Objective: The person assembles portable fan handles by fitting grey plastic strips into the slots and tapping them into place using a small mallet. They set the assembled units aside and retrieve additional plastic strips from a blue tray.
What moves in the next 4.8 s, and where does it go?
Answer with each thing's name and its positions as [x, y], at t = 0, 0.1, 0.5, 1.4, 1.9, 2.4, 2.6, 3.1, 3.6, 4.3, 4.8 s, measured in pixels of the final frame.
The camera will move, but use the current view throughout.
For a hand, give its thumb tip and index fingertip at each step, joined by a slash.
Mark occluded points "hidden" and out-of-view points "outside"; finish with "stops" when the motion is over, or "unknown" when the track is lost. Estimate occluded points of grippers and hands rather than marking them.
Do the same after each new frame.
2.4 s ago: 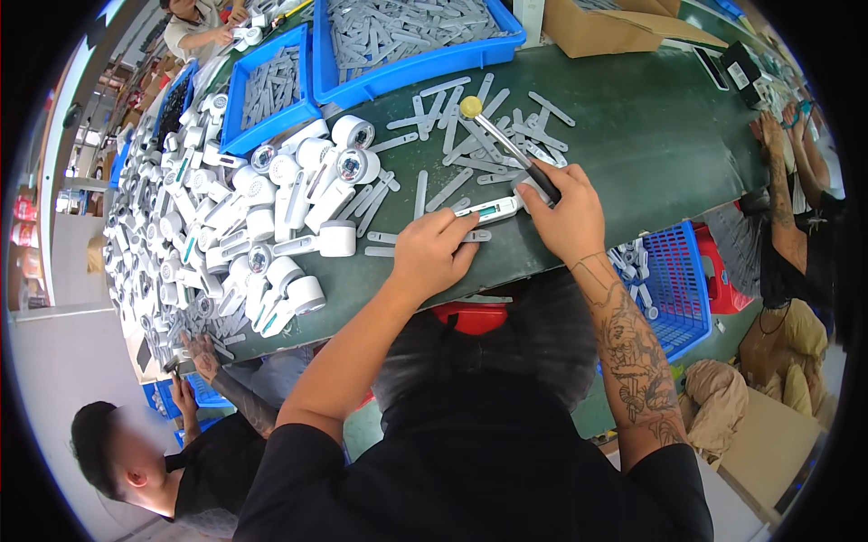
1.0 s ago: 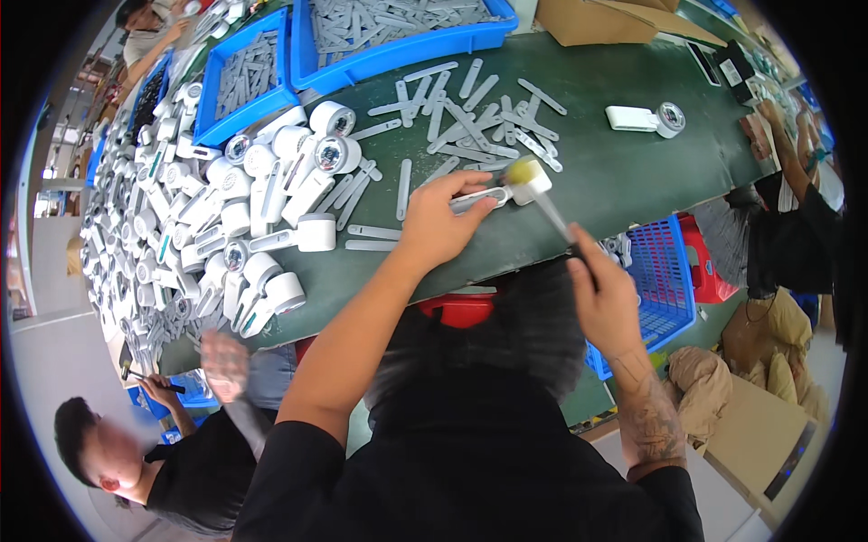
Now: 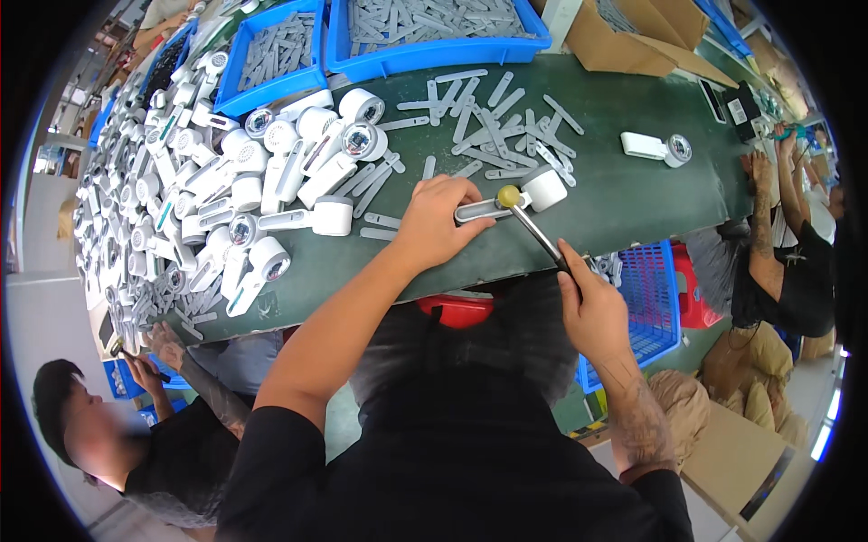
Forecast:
small yellow-headed mallet: [538, 237] [539, 223] [502, 243] [681, 112] [653, 172] [539, 169] [536, 164] [535, 155] [528, 145] [567, 187] [552, 216]
white portable fan: [513, 202] [512, 202] [518, 200] [284, 272] stops
white portable fan: [656, 148] [656, 148] [656, 148] [656, 148] [617, 218] [515, 224] [515, 218] [516, 207] [513, 197] stops
grey plastic strip: [476, 210] [483, 208] [499, 204] hidden hidden hidden hidden hidden hidden hidden hidden
grey plastic strip: hidden hidden hidden hidden hidden [465, 171] [466, 184] [465, 216] [490, 203] [483, 205] [480, 204]
left hand: [488, 227]/[478, 195] [486, 228]/[477, 182] [488, 225]/[480, 173] [248, 322]/[273, 310] [380, 198]/[375, 193] [463, 190]/[460, 180] [497, 218]/[490, 193] [491, 227]/[487, 210] [492, 204]/[497, 195] [493, 206]/[492, 200] [490, 208]/[479, 183]
right hand: [565, 275]/[564, 236] [558, 271]/[557, 231] [537, 278]/[534, 239] [679, 139]/[682, 137] [643, 198]/[641, 186] [553, 199]/[557, 183] [546, 196]/[548, 181] [539, 195]/[552, 170] [525, 188]/[544, 175] [575, 230]/[580, 194] [578, 264]/[581, 224]

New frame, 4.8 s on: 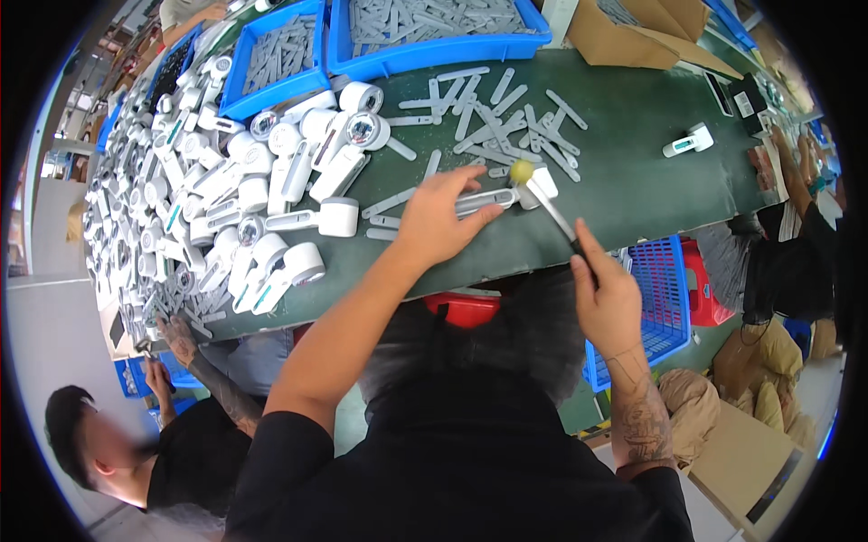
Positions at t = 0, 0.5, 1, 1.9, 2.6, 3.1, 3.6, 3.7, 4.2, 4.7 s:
small yellow-headed mallet: [552, 211] [531, 228] [485, 231] [695, 114] [690, 163] [572, 174] [538, 163] [537, 162] [525, 161] [569, 176]
white portable fan: [689, 141] [689, 141] [689, 141] [689, 141] [660, 193] [544, 230] [519, 221] [519, 220] [527, 212] [537, 211]
grey plastic strip: hidden hidden hidden hidden hidden [412, 218] [430, 204] [419, 204] [497, 221] [498, 226]
left hand: [490, 206]/[478, 180] [476, 223]/[462, 208] [469, 213]/[454, 177] [200, 219]/[206, 213] [392, 210]/[390, 203] [400, 218]/[398, 211] [405, 213]/[414, 195] [414, 211]/[421, 194] [508, 220]/[511, 208] [516, 222]/[513, 213]
right hand: [579, 260]/[582, 219] [555, 266]/[553, 224] [522, 268]/[515, 223] [694, 144]/[699, 142] [687, 189]/[692, 182] [582, 208]/[590, 183] [552, 197]/[563, 173] [551, 197]/[562, 172] [542, 198]/[555, 173] [581, 222]/[590, 190]

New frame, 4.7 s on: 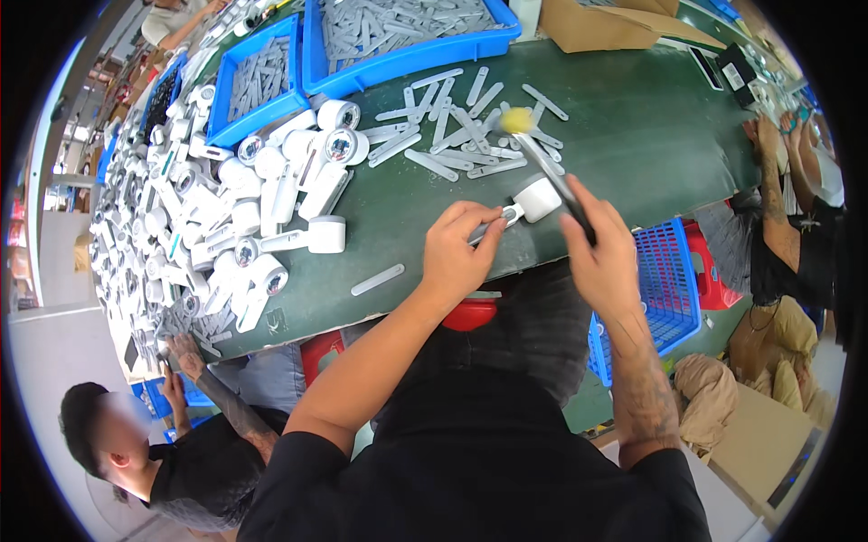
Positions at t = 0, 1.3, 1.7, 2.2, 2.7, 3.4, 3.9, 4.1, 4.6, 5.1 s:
small yellow-headed mallet: [551, 172] [542, 231] [593, 183] [627, 151] [619, 151] [618, 146] [594, 47] [619, 79] [576, 144] [564, 135]
white portable fan: [515, 211] [500, 216] [487, 210] [258, 168] hidden hidden hidden hidden hidden hidden
white portable fan: hidden [607, 98] [607, 98] [607, 98] [607, 98] [607, 98] [599, 107] [608, 131] [558, 200] [556, 193]
grey plastic strip: [377, 279] [377, 279] [377, 279] [377, 279] [385, 279] [404, 111] [460, 185] [460, 209] [537, 193] [545, 191]
left hand: [503, 223]/[499, 214] [487, 244]/[471, 229] [481, 237]/[462, 218] [229, 214]/[240, 209] [395, 285]/[392, 273] [388, 134]/[387, 130] [445, 202]/[451, 185] [457, 223]/[462, 205] [546, 203]/[545, 194] [553, 198]/[552, 188]
right hand: [566, 218]/[573, 184] [561, 272]/[576, 273] [597, 217]/[602, 221] [634, 172]/[645, 180] [638, 167]/[648, 173] [639, 167]/[649, 172] [608, 72]/[614, 62] [622, 102]/[628, 101] [572, 178]/[593, 167] [569, 172]/[586, 161]

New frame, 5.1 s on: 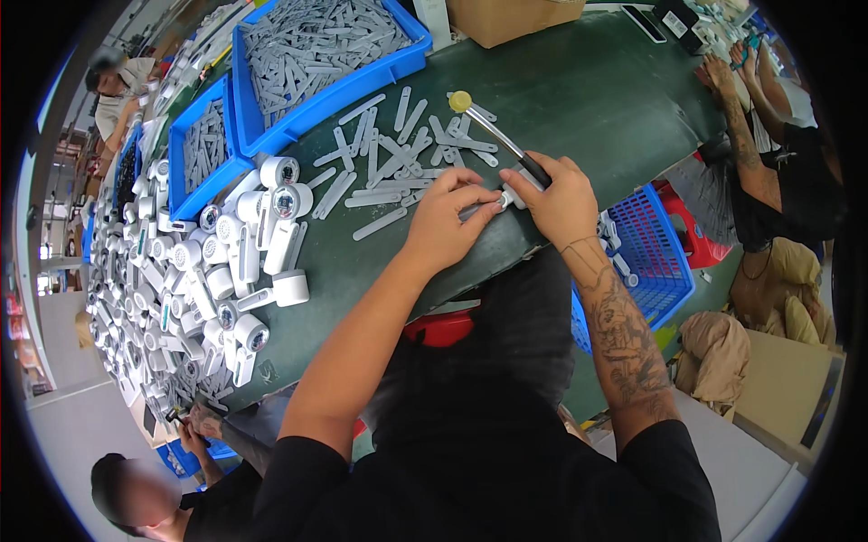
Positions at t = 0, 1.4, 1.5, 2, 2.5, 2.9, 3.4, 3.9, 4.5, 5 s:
small yellow-headed mallet: [498, 137] [523, 220] [518, 227] [601, 112] [547, 45] [592, 100] [539, 188] [544, 119] [529, 133] [537, 157]
white portable fan: [502, 198] [495, 196] [498, 197] [360, 221] hidden hidden hidden hidden hidden hidden
white portable fan: hidden [544, 105] [544, 105] [544, 105] [554, 107] [573, 158] [503, 194] [494, 202] [502, 207] [500, 208]
grey plastic strip: [479, 205] [461, 214] [461, 216] hidden hidden hidden hidden hidden hidden hidden
grey plastic strip: hidden hidden hidden hidden hidden [378, 134] [445, 174] [461, 193] [477, 214] [474, 215]
left hand: [495, 205]/[493, 195] [465, 232]/[449, 212] [466, 231]/[449, 211] [312, 246]/[306, 233] [234, 255]/[226, 248] [379, 149]/[369, 148] [439, 189]/[442, 164] [480, 230]/[480, 200] [489, 213]/[492, 205] [491, 213]/[494, 205]
right hand: [509, 174]/[527, 157] [534, 263]/[546, 253] [528, 265]/[540, 254] [597, 147]/[601, 141] [558, 69]/[561, 56] [597, 130]/[609, 120] [541, 198]/[559, 175] [534, 163]/[555, 175] [518, 176]/[539, 174] [562, 201]/[563, 181]

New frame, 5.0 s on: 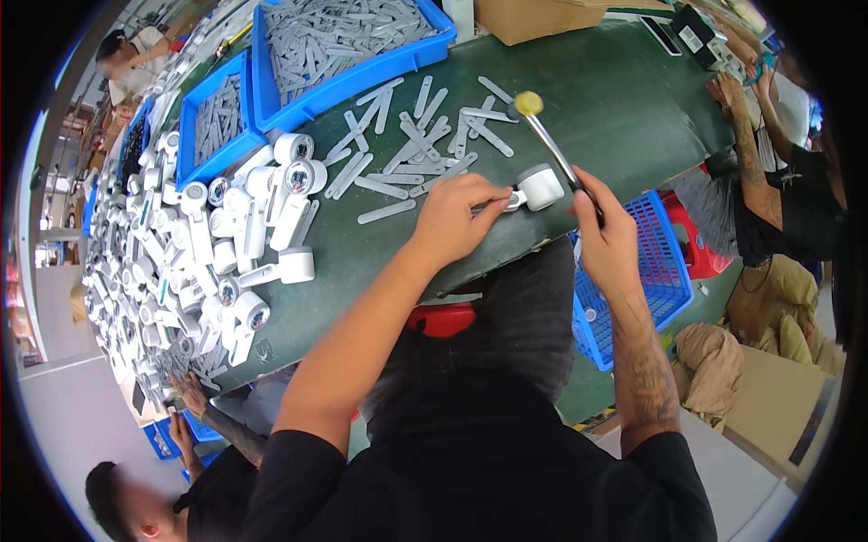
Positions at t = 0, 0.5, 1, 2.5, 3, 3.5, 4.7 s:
small yellow-headed mallet: [555, 152] [562, 217] [576, 209] [629, 217] [599, 236] hidden [540, 155]
white portable fan: [518, 196] [518, 195] [505, 201] [254, 186] hidden hidden hidden
white portable fan: hidden hidden hidden [590, 108] [590, 108] [590, 108] [509, 217]
left hand: [506, 203]/[509, 196] [506, 204]/[507, 174] [476, 223]/[465, 206] [253, 221]/[239, 210] [84, 293]/[34, 246] [205, 439]/[144, 441] [480, 215]/[486, 194]
right hand: [576, 197]/[578, 178] [586, 267]/[583, 232] [596, 256]/[598, 216] [628, 256]/[634, 239] [596, 267]/[602, 260] [608, 278]/[615, 272] [526, 190]/[553, 184]

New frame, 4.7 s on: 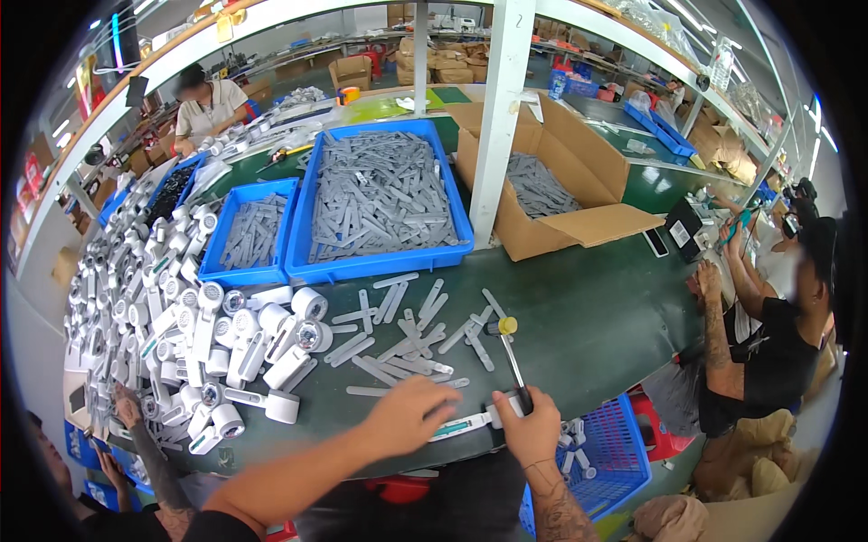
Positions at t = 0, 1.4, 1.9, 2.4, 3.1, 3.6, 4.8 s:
small yellow-headed mallet: [514, 366] [556, 419] [471, 440] [461, 434] [542, 396] [520, 357] [528, 324]
white portable fan: [475, 420] [451, 413] [448, 412] [451, 408] [358, 389] hidden hidden
grey plastic strip: [452, 385] [433, 417] [424, 418] [435, 412] hidden hidden hidden
left hand: [451, 413]/[459, 397] [430, 435]/[422, 411] [433, 430]/[424, 412] [435, 428]/[422, 384] [346, 407]/[343, 387] [205, 346]/[197, 332] [423, 419]/[426, 410]
right hand: [495, 396]/[521, 391] [550, 462]/[562, 429] [496, 473]/[490, 444] [475, 464]/[469, 435] [548, 416]/[566, 389] [542, 376]/[551, 368] [554, 335]/[559, 320]

